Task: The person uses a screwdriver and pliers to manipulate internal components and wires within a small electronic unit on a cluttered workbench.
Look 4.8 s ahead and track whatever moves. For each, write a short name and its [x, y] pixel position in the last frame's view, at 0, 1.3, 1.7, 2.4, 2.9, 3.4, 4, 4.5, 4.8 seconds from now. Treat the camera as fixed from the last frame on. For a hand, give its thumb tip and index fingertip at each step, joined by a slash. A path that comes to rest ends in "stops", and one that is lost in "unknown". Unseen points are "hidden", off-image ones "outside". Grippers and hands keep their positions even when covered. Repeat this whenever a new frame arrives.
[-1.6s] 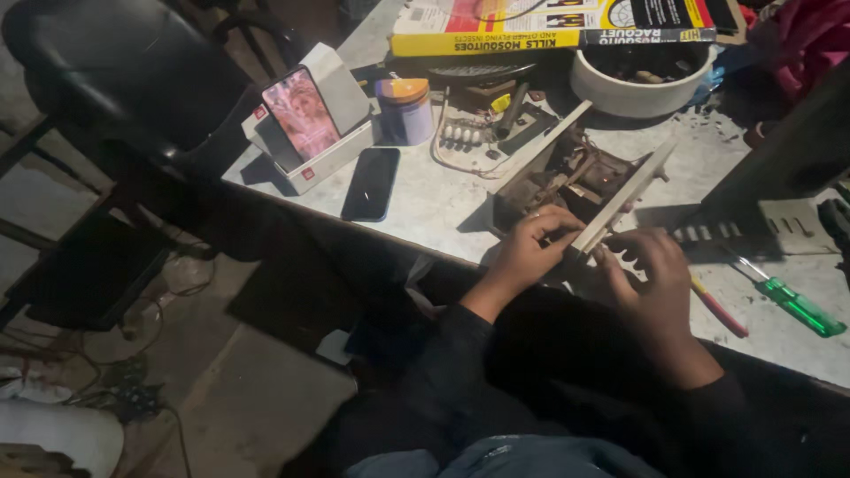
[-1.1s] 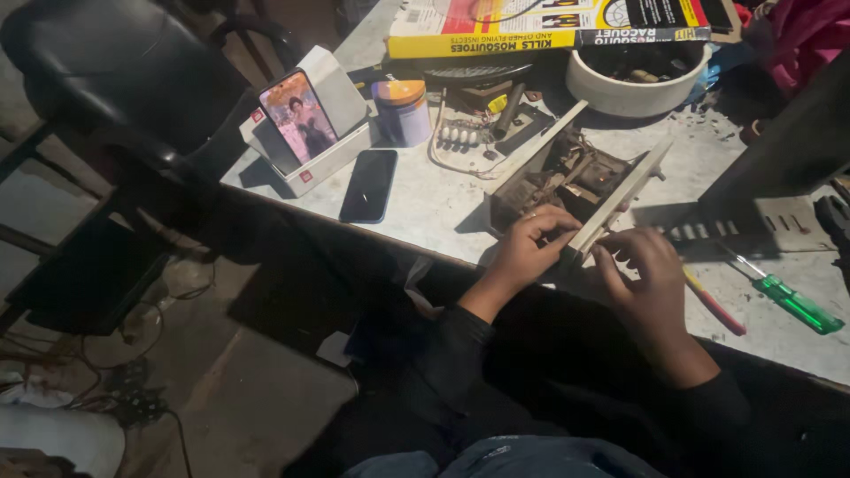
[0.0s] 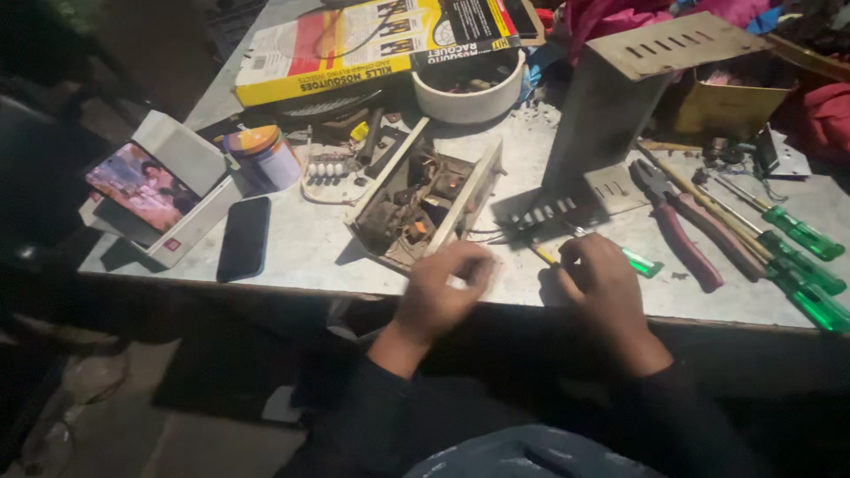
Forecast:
green-handled screwdriver: [630, 259] [616, 237] [617, 239] [628, 231] [628, 232] [626, 233] [636, 234] stops
left hand: [486, 268]/[480, 259] [453, 262]/[434, 244] [455, 247]/[439, 238] [458, 265]/[434, 236] [458, 272]/[434, 232] [466, 263]/[435, 230] [462, 241]/[447, 229] [448, 246]/[431, 224] [446, 249]/[427, 243]
right hand: [561, 270]/[571, 254] [611, 247]/[623, 235] [615, 251]/[622, 235] [630, 254]/[636, 232] [630, 255]/[634, 233] [627, 253]/[631, 234] [635, 253]/[641, 229] [642, 248]/[644, 236] [641, 245]/[643, 233]

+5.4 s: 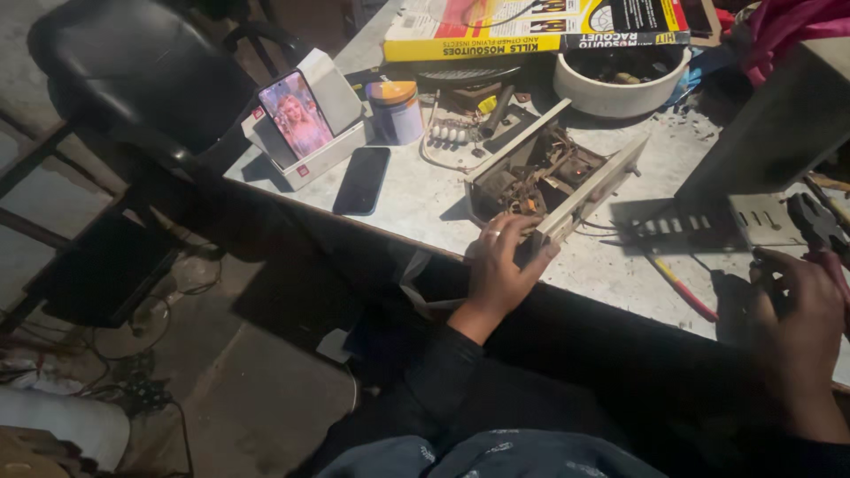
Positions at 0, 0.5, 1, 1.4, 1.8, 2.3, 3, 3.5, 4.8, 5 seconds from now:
green-handled screwdriver: [772, 279] [777, 281] [608, 294] [585, 304] [580, 306] [580, 305] [582, 305] [584, 303] [588, 288] [599, 295]
left hand: [556, 247]/[538, 222] [559, 235]/[548, 217] [544, 234]/[534, 219] [541, 233]/[533, 222] [533, 232]/[526, 221] [533, 232]/[527, 222] [538, 232]/[532, 221] [539, 231]/[533, 220] [555, 234]/[545, 217] [550, 238]/[546, 218]
right hand: [760, 284]/[767, 273] [767, 277]/[774, 262] [604, 306]/[603, 280] [592, 306]/[580, 292] [588, 302]/[563, 298] [586, 302]/[565, 297] [580, 310]/[576, 292] [579, 311]/[577, 290] [590, 308]/[588, 279] [601, 299]/[595, 278]

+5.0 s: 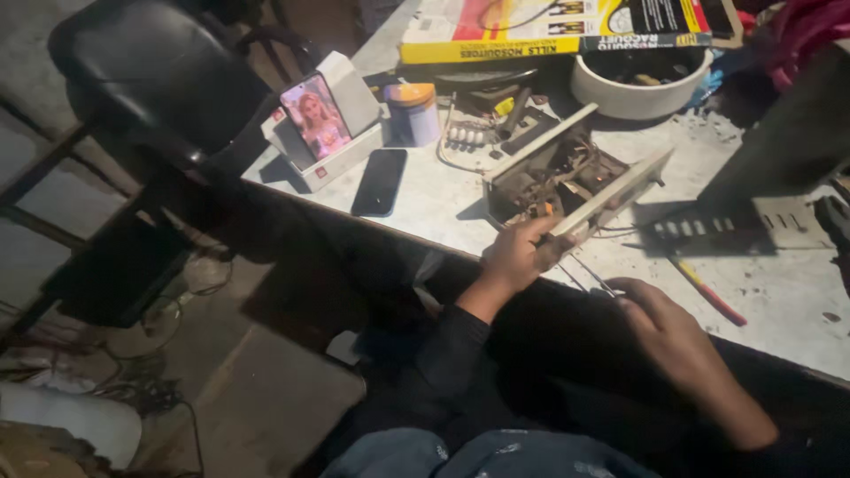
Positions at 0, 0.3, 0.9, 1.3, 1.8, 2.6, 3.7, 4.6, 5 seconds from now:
left hand: [569, 241]/[564, 221] [555, 226]/[559, 212] [535, 245]/[536, 233] [543, 238]/[547, 248] [562, 257]/[553, 263] [556, 264]/[533, 246] [562, 261]/[544, 233] [560, 265]/[533, 246] [564, 260]/[537, 242]
right hand: [620, 303]/[614, 282] [623, 309]/[617, 284] [625, 311]/[622, 288] [623, 311]/[620, 288] [625, 311]/[618, 290] [618, 311]/[609, 292] [619, 320]/[611, 284] [616, 307]/[623, 284] [617, 305]/[609, 288]

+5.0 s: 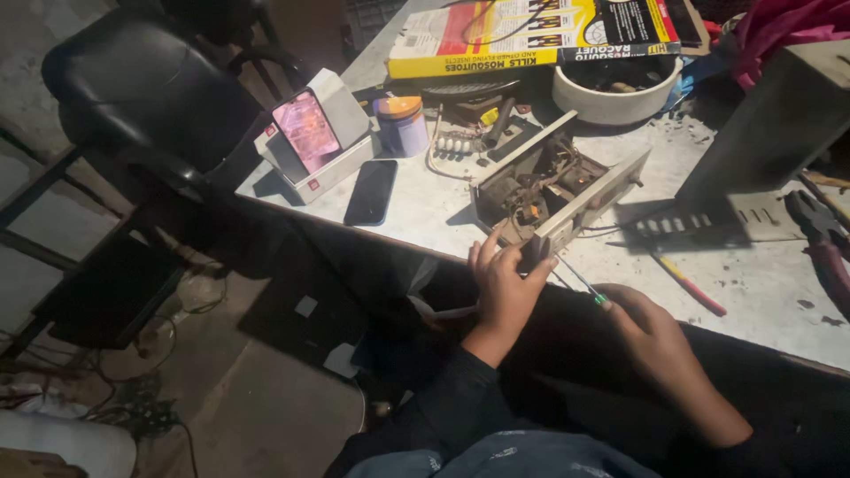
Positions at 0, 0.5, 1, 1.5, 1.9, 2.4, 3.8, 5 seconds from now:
green-handled screwdriver: [603, 303] [601, 299] [605, 288] [604, 288] [607, 288] [606, 290] [601, 295] [714, 278]
left hand: [554, 263]/[528, 247] [554, 258]/[526, 255] [553, 258]/[527, 243] [554, 259]/[529, 244] [554, 261]/[528, 251] [555, 263]/[529, 265] [544, 270]/[524, 269] [556, 264]/[534, 258]
right hand: [608, 305]/[600, 289] [605, 314]/[598, 285] [609, 312]/[602, 282] [612, 310]/[607, 287] [615, 308]/[609, 284] [616, 314]/[607, 286] [600, 308]/[601, 285] [694, 296]/[713, 273]

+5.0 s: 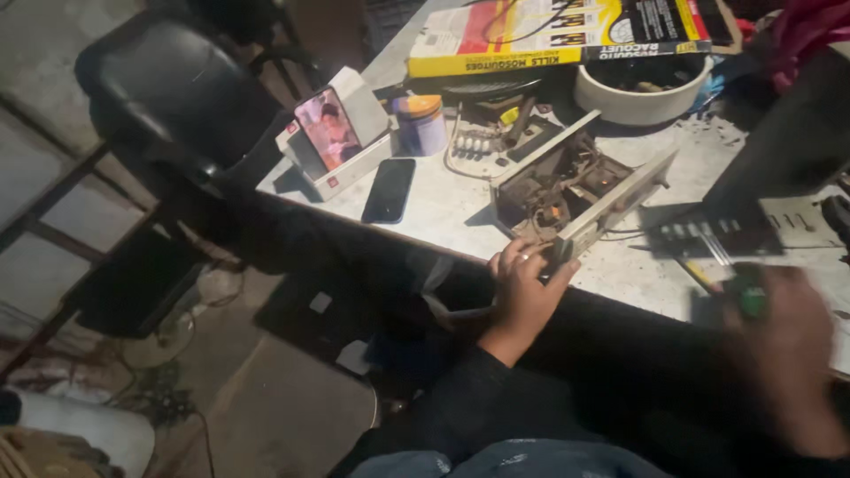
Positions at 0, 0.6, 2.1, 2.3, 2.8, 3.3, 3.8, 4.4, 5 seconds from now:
green-handled screwdriver: [744, 285] [781, 298] [786, 295] [786, 293] [644, 308] [620, 316] [624, 314] [628, 308] [628, 300]
left hand: [576, 267]/[554, 260] [572, 269]/[549, 265] [575, 271]/[551, 255] [575, 270]/[554, 261] [568, 269]/[552, 265] [561, 273]/[546, 270] [561, 271]/[541, 275] [562, 271]/[548, 268] [565, 269]/[556, 262]
right hand: [721, 304]/[743, 281] [604, 285]/[605, 266] [777, 290]/[792, 293] [773, 284]/[796, 285] [650, 320]/[647, 297] [625, 324]/[614, 309] [622, 323]/[615, 308] [625, 322]/[622, 299] [628, 320]/[624, 291]

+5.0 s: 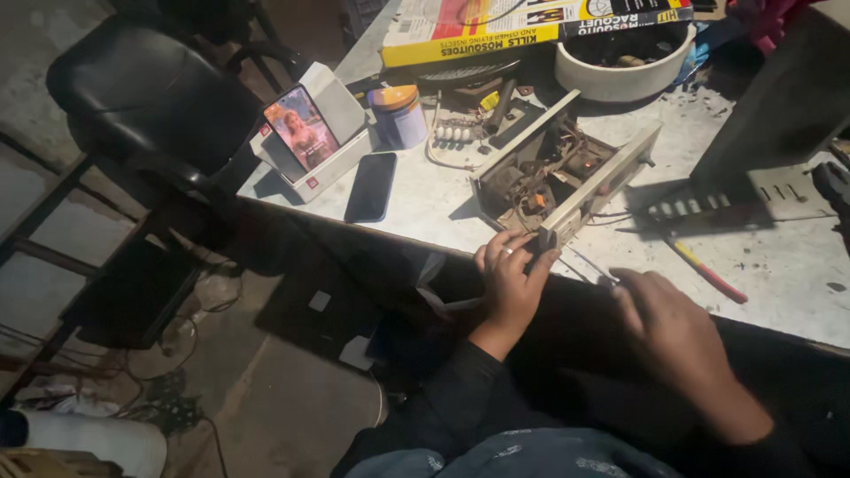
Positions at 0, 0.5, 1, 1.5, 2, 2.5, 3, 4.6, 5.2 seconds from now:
green-handled screwdriver: [619, 284] [624, 283] [624, 282] [625, 281] [625, 278] [624, 277] [628, 284] [747, 262] [793, 268]
left hand: [556, 254]/[547, 247] [556, 253]/[545, 248] [556, 254]/[543, 250] [556, 253]/[544, 247] [555, 254]/[542, 256] [557, 251]/[544, 251] [556, 253]/[545, 249] [557, 252]/[544, 248] [551, 256]/[532, 257]
right hand: [622, 303]/[617, 273] [624, 295]/[626, 273] [620, 292]/[626, 269] [623, 292]/[626, 268] [628, 296]/[623, 269] [626, 295]/[624, 273] [621, 296]/[626, 273] [724, 298]/[743, 251] [642, 267]/[644, 252]

